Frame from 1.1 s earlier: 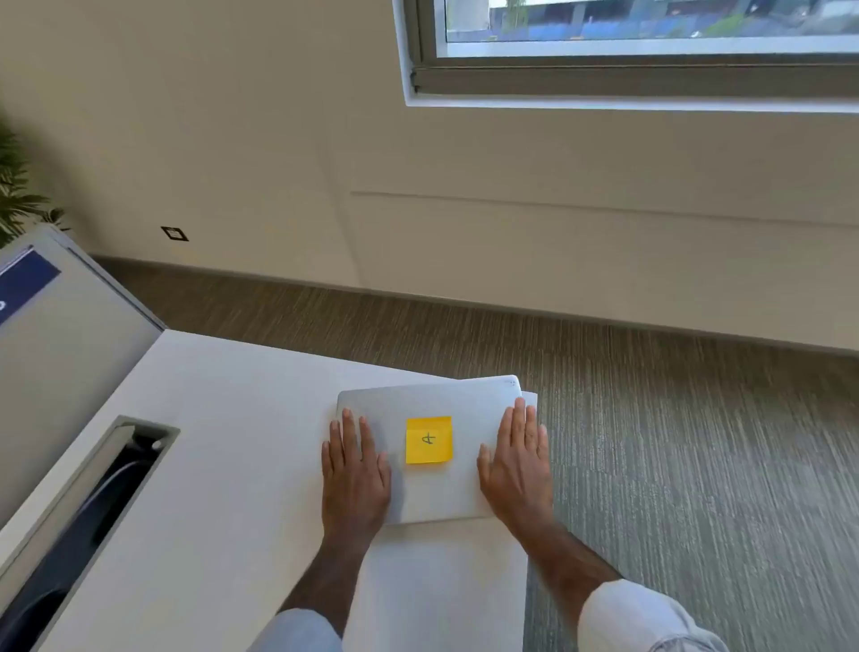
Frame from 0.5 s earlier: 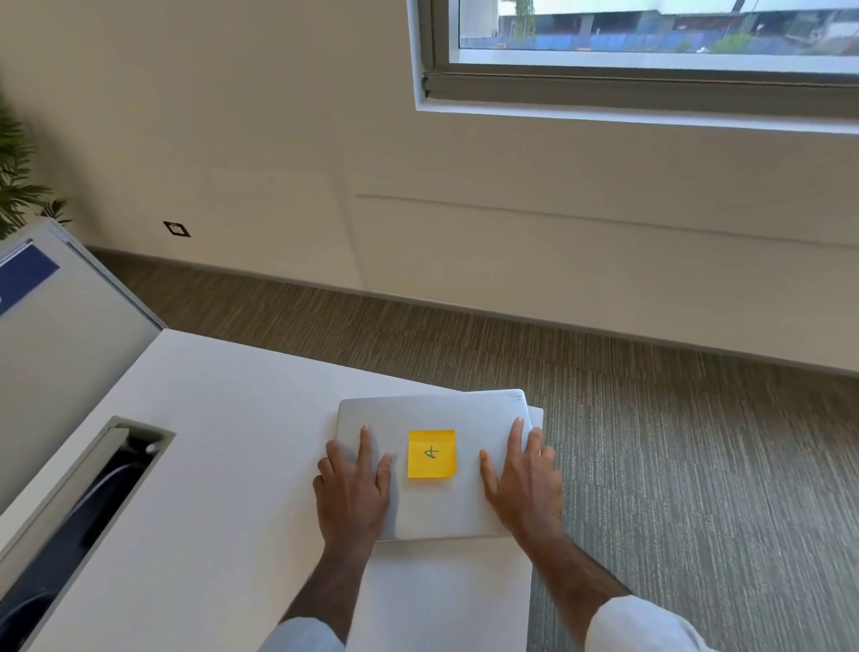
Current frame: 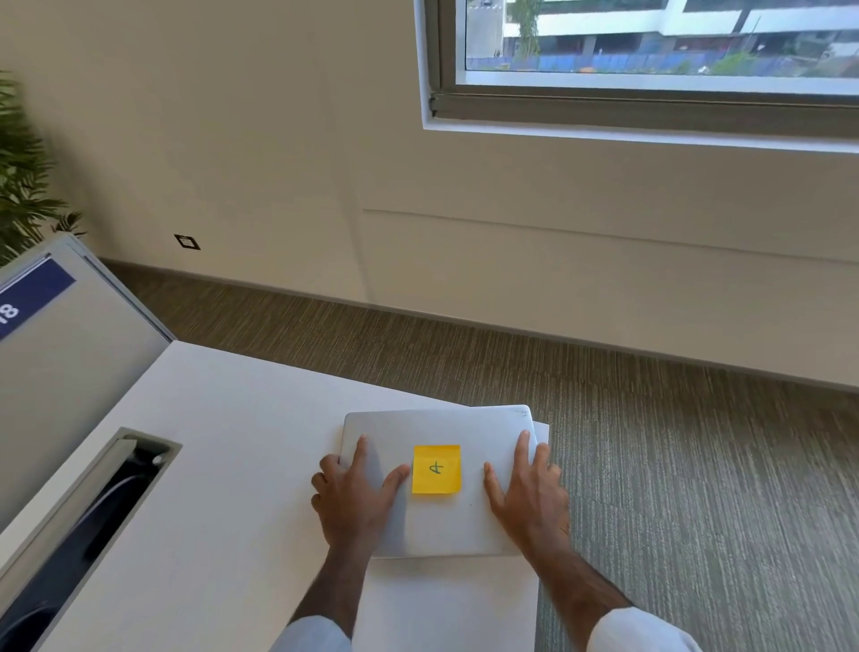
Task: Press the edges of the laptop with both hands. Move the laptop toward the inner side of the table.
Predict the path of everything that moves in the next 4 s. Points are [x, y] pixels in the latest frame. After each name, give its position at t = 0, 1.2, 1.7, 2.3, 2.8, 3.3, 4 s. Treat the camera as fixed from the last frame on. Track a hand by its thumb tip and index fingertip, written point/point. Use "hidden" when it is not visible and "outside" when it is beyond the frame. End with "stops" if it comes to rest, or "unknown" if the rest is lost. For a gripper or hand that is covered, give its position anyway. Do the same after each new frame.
closed silver laptop with yellow sticky note: [439, 480] [423, 497] [376, 529] [269, 638] outside outside outside
left hand: [406, 466]/[363, 443] [388, 486]/[329, 448] [334, 525]/[268, 484] outside/[122, 612] outside outside outside
right hand: [489, 468]/[530, 439] [475, 465]/[514, 427] [432, 485]/[473, 440] [336, 566]/[379, 497] outside/[274, 584] outside outside

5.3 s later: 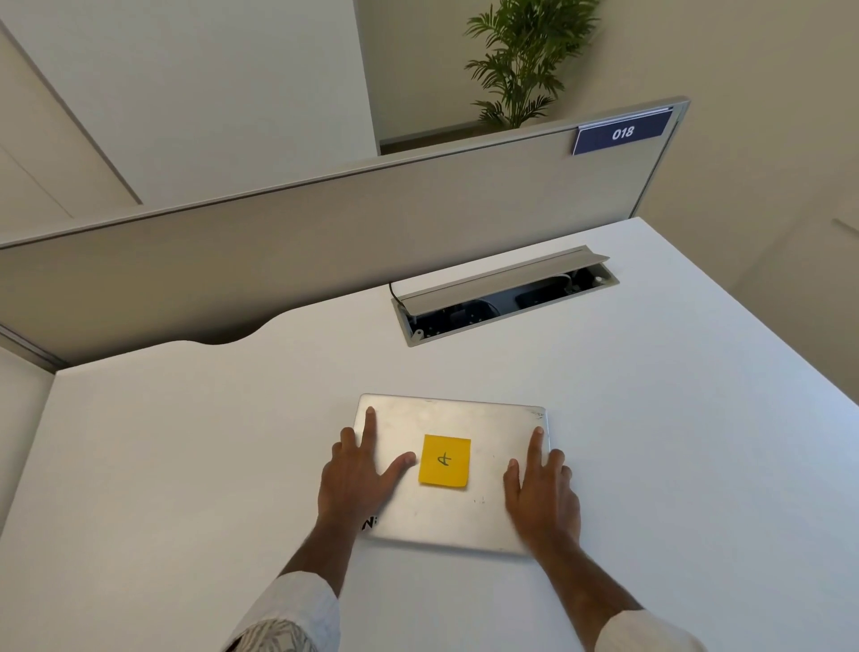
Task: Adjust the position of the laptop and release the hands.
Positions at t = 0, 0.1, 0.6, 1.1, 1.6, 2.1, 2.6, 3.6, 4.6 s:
closed silver laptop with yellow sticky note: [450, 470] [449, 472] [448, 475] [448, 474] [448, 474] [448, 474] [449, 474] [446, 466] [422, 482]
left hand: [412, 454]/[367, 410] [411, 454]/[365, 411] [409, 458]/[364, 416] [409, 457]/[363, 417] [415, 465]/[380, 419] [415, 459]/[377, 427] [418, 455]/[370, 418] [411, 450]/[352, 411] [383, 484]/[319, 454]
right hand: [514, 466]/[542, 437] [513, 468]/[542, 439] [513, 471]/[540, 442] [513, 472]/[541, 442] [504, 469]/[536, 432] [499, 468]/[534, 439] [497, 459]/[537, 432] [494, 442]/[526, 404] [464, 443]/[489, 401]

